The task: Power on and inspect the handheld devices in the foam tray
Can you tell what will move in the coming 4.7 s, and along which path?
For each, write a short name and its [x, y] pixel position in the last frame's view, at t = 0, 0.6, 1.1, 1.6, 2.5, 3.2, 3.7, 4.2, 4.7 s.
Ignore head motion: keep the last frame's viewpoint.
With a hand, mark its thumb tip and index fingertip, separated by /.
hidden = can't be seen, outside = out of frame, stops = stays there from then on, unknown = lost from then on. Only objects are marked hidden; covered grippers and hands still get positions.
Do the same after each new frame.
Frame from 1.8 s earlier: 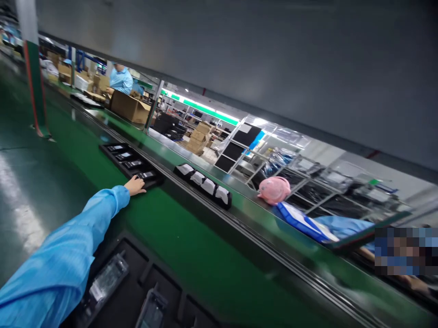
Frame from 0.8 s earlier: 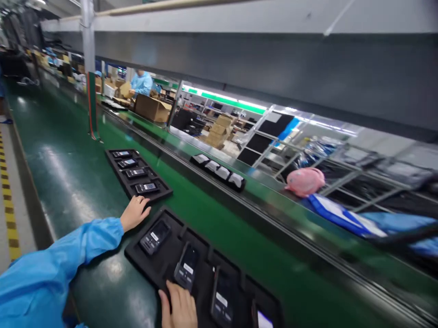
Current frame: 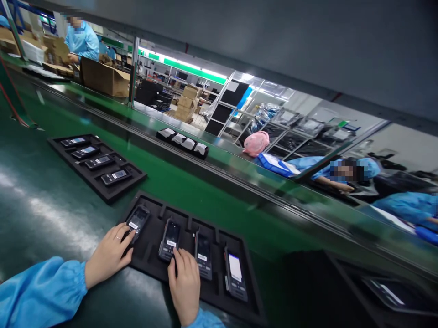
left hand: [130, 245]/[137, 232] [129, 245]/[136, 232] [128, 246]/[137, 235] [129, 245]/[136, 234] [141, 227]/[144, 210] [141, 231]/[144, 216] [136, 234]/[138, 218] stops
right hand: [173, 260]/[173, 249] [169, 260]/[172, 251] [168, 264]/[170, 254] [170, 260]/[170, 254] [172, 241]/[179, 230] [172, 243]/[179, 230] [174, 251]/[177, 239] [174, 250]/[181, 234] [175, 250]/[182, 233]

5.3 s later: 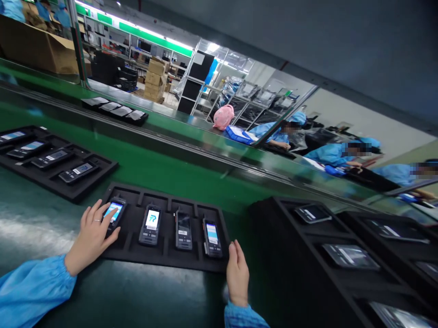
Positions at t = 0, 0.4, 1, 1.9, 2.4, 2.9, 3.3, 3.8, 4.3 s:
left hand: [117, 226]/[118, 212] [170, 265]/[175, 247] [173, 261]/[180, 247] [173, 260]/[180, 249] [174, 261]/[180, 249] [182, 246]/[185, 225] [179, 231]/[181, 218] [179, 236]/[181, 228] [176, 252]/[183, 236]
right hand: [231, 248]/[233, 241] [211, 275]/[215, 262] [214, 273]/[211, 262] [212, 269]/[207, 268] [212, 269]/[207, 267] [209, 257]/[215, 246] [209, 252]/[209, 242] [214, 254]/[220, 238] [213, 262]/[212, 249]

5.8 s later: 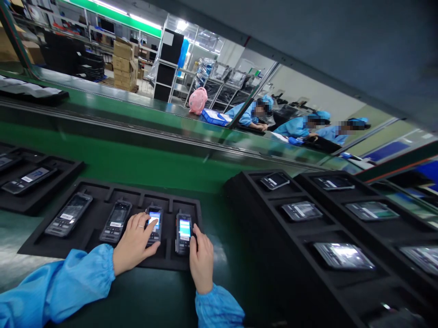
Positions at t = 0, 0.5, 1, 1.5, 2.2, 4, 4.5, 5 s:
black handheld device: [70, 214] [70, 214] [70, 214] [83, 219] [82, 221] [114, 256] [114, 255] [111, 254]
left hand: [154, 237]/[157, 221] [155, 237]/[156, 221] [151, 234]/[155, 219] [82, 218]/[78, 205] [95, 209]/[90, 191] unknown
right hand: [193, 238]/[192, 224] [193, 238]/[192, 225] [199, 246]/[199, 222] [207, 229]/[213, 217] [203, 231]/[203, 222] [111, 284]/[124, 240] [113, 279]/[124, 240] [112, 283]/[123, 240]

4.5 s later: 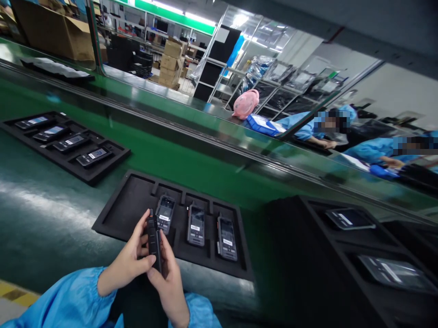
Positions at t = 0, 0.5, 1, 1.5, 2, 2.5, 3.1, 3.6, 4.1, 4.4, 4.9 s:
black handheld device: [154, 243] [153, 242] [153, 242] [156, 244] [157, 244] [155, 244] [155, 246] [156, 250] [155, 247] [155, 246] [133, 200]
left hand: [156, 252]/[146, 211] [150, 251]/[147, 211] [155, 253]/[147, 210] [158, 260]/[154, 215] [152, 256]/[152, 212] [154, 257]/[151, 212] [158, 263]/[154, 218] [156, 270]/[155, 222] [150, 254]/[151, 211] [154, 263]/[151, 212] [136, 212]/[134, 181]
right hand: [149, 264]/[160, 231] [150, 268]/[160, 231] [148, 271]/[159, 231] [149, 275]/[159, 233] [150, 273]/[160, 232] [147, 276]/[159, 232] [145, 282]/[157, 231] [145, 285]/[157, 232] [150, 285]/[156, 232] [149, 284]/[159, 231] [160, 254]/[163, 233]

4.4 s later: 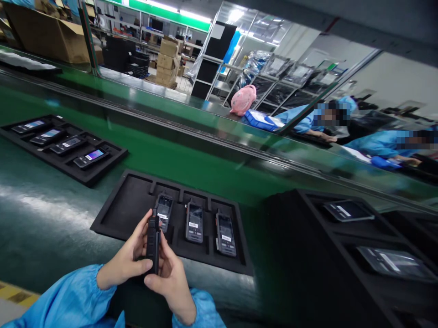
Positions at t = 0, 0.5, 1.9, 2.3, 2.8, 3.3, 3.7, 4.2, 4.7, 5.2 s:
black foam tray: [177, 222] [177, 222] [177, 222] [177, 222] [177, 222] [177, 222] [177, 222] [177, 222] [177, 222] [171, 244]
black handheld device: [153, 243] [130, 200] [123, 214] stops
black handheld device: [163, 211] [163, 211] [156, 238] [155, 239] [158, 239] [160, 239] [160, 239] [160, 238] [155, 227] [155, 226]
black handheld device: [194, 222] [194, 222] [194, 222] [194, 222] [194, 222] [194, 222] [194, 222] [194, 222] [194, 222] [192, 245]
left hand: [151, 261]/[149, 211] [134, 212]/[131, 181] [154, 230]/[150, 209] [151, 230]/[147, 208] [159, 249]/[151, 209] [160, 254]/[153, 210] [160, 257]/[154, 211] [156, 250]/[153, 210] [157, 225]/[142, 201] [158, 232]/[150, 204]
right hand: [146, 281]/[156, 229] [158, 252]/[161, 231] [162, 253]/[165, 234] [150, 265]/[161, 231] [153, 266]/[162, 230] [157, 265]/[161, 230] [156, 266]/[162, 230] [156, 268]/[162, 230] [179, 251]/[181, 236] [186, 256]/[194, 239]

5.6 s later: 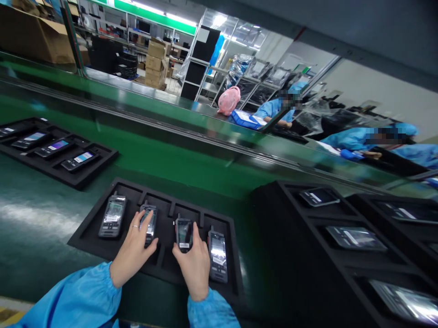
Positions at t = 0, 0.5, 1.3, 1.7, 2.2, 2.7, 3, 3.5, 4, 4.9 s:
black handheld device: [146, 223] [153, 209] stops
black handheld device: [183, 234] [153, 238] [146, 236] [147, 238] [151, 236] [152, 235] [152, 236] [150, 237] [151, 237] [153, 238]
left hand: [151, 235]/[153, 212] [150, 228]/[153, 215] [151, 229]/[149, 214] [149, 232]/[147, 211] [151, 246]/[142, 209] [153, 247]/[141, 207] [148, 248]/[142, 207] [152, 247]/[141, 207] [152, 251]/[142, 209] [152, 246]/[143, 206]
right hand: [180, 242]/[196, 222] [151, 254]/[167, 225] [148, 263]/[146, 243] [144, 264]/[152, 228] [150, 259]/[155, 227] [149, 262]/[156, 227] [150, 264]/[157, 227] [147, 266]/[154, 228] stops

